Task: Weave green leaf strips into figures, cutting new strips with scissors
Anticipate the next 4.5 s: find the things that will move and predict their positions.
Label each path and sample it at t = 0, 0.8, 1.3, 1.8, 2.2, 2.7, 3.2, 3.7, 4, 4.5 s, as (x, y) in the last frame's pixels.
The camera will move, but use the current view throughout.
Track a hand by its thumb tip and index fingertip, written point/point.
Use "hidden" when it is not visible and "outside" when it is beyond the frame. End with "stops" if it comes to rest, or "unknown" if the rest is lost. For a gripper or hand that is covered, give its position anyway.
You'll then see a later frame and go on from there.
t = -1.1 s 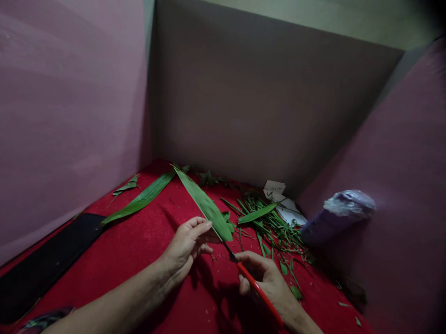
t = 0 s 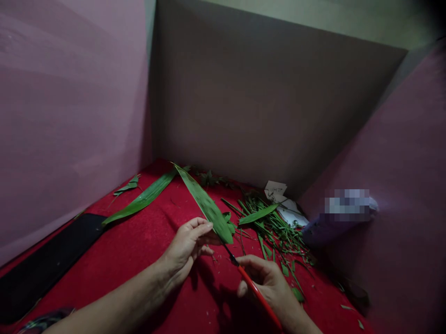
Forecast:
scissors with red and yellow handles: (245, 276) (245, 277) (242, 278) (259, 257) (256, 248) (291, 267) stops
broad green leaf strip: (206, 204) (207, 204) (193, 192) (195, 194) (209, 195) (234, 221) (237, 230) (248, 227) (250, 224) (252, 230)
left hand: (215, 225)/(209, 228) (216, 225)/(210, 228) (205, 214)/(201, 218) (203, 213)/(199, 217) (216, 223)/(210, 229) (233, 244)/(224, 254) (237, 251)/(227, 261) (237, 248)/(228, 257) (239, 257)/(229, 264) (238, 260)/(229, 266)
right hand: (235, 282)/(233, 269) (233, 284)/(229, 276) (232, 289)/(226, 273) (263, 258)/(260, 252) (256, 251)/(251, 253) (232, 248)/(229, 250) (236, 254)/(232, 254) (242, 249)/(237, 250) (241, 252)/(237, 255) (242, 249)/(239, 257)

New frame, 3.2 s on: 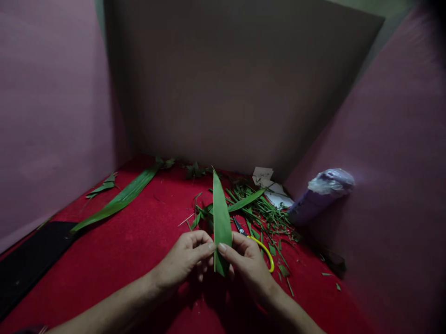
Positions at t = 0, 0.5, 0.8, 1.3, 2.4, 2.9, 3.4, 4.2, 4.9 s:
broad green leaf strip: (221, 221) (231, 216) (233, 214) (235, 219) (239, 224) (233, 234) (232, 240) (228, 253) (227, 263)
thin leaf midrib strip: hidden hidden hidden hidden (216, 249) (216, 251) (216, 253) (208, 282) (206, 291)
left hand: (221, 242)/(212, 253) (220, 239)/(212, 249) (222, 248)/(213, 256) (222, 252)/(213, 258) (219, 252)/(211, 256) (223, 252)/(215, 260) (222, 251)/(214, 259) (224, 250)/(215, 260) (225, 253)/(216, 261)
right hand: (220, 245)/(216, 246) (225, 240)/(221, 241) (224, 243)/(222, 246) (225, 240)/(224, 247) (225, 242)/(227, 252) (226, 239)/(224, 246) (227, 238)/(227, 247) (225, 241)/(223, 249) (224, 243)/(222, 249)

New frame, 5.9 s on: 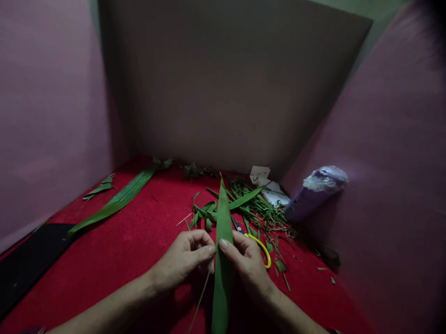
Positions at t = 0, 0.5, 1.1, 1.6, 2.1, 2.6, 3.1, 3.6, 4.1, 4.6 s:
broad green leaf strip: (223, 264) (231, 278) (220, 276) (228, 282) (232, 272) (243, 267) (239, 229) stops
thin leaf midrib strip: (204, 289) (200, 292) (209, 287) (204, 286) (201, 289) (205, 280) (203, 257) (207, 227) (204, 215) (205, 212)
left hand: (221, 246)/(213, 254) (221, 248)/(212, 256) (220, 245)/(210, 256) (219, 252)/(209, 260) (216, 258)/(209, 262) (213, 240)/(206, 249) (198, 221)/(195, 228) (202, 223)/(197, 233) (205, 224)/(201, 233) (203, 221)/(204, 229)
right hand: (221, 241)/(218, 248) (224, 236)/(228, 246) (217, 242)/(213, 247) (221, 243)/(221, 253) (222, 235)/(227, 249) (237, 218)/(242, 234) (228, 238)/(221, 217) (220, 230)/(214, 231) (212, 202)/(212, 210) (213, 206)/(208, 205)

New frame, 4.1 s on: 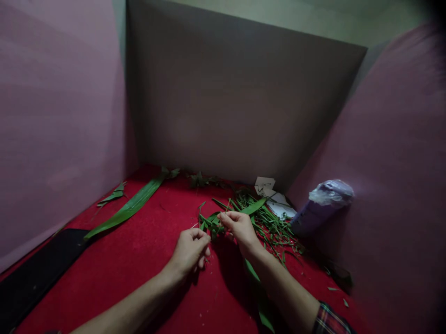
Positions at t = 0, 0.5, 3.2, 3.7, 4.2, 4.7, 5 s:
thin leaf midrib strip: (211, 225) (211, 222) (235, 248) hidden hidden hidden hidden
woven green leaf figure: (212, 224) (212, 224) hidden (226, 249) (233, 262) (230, 267) (229, 266)
right hand: (219, 212)/(219, 220) (220, 216)/(215, 215) (239, 253)/(234, 254) (249, 236)/(248, 239) (236, 258)/(243, 263) (234, 261)/(241, 265) (233, 261)/(242, 265)

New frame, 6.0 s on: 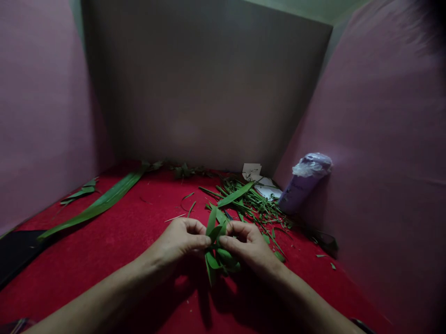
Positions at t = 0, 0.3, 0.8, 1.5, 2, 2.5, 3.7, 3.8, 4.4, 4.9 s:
woven green leaf figure: (217, 245) (216, 244) (218, 244) (215, 242) (214, 237) (214, 236) (216, 238) (217, 239) (213, 241) (216, 238)
left hand: (217, 240)/(205, 240) (218, 241)/(205, 241) (218, 240)/(205, 240) (219, 243)/(216, 241) (218, 234)/(214, 231) (217, 235)/(214, 234) (220, 244)/(214, 235) (219, 243)/(215, 235) (215, 243)/(211, 234) (216, 235)/(211, 236)
right hand: (220, 237)/(228, 244) (217, 241)/(216, 244) (220, 238)/(217, 242) (219, 238)/(219, 246) (219, 239)/(224, 242) (219, 238)/(223, 241) (220, 236)/(228, 242) stops

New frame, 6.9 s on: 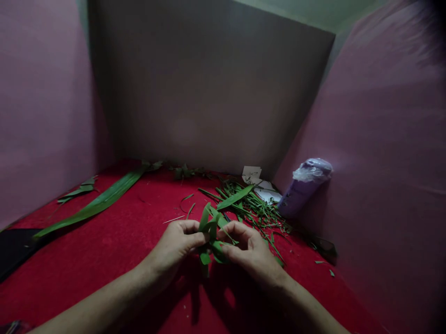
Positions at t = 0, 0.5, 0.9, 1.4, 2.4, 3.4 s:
left hand: (216, 236)/(213, 237) (221, 238)/(215, 239) (221, 240)/(220, 234) (219, 235)/(217, 239) (222, 238)/(217, 240) (220, 244)/(211, 244)
right hand: (218, 246)/(221, 240) (217, 243)/(223, 246) (219, 235)/(223, 242) (218, 237)/(223, 246) (219, 235)/(223, 246) (218, 244)/(224, 250)

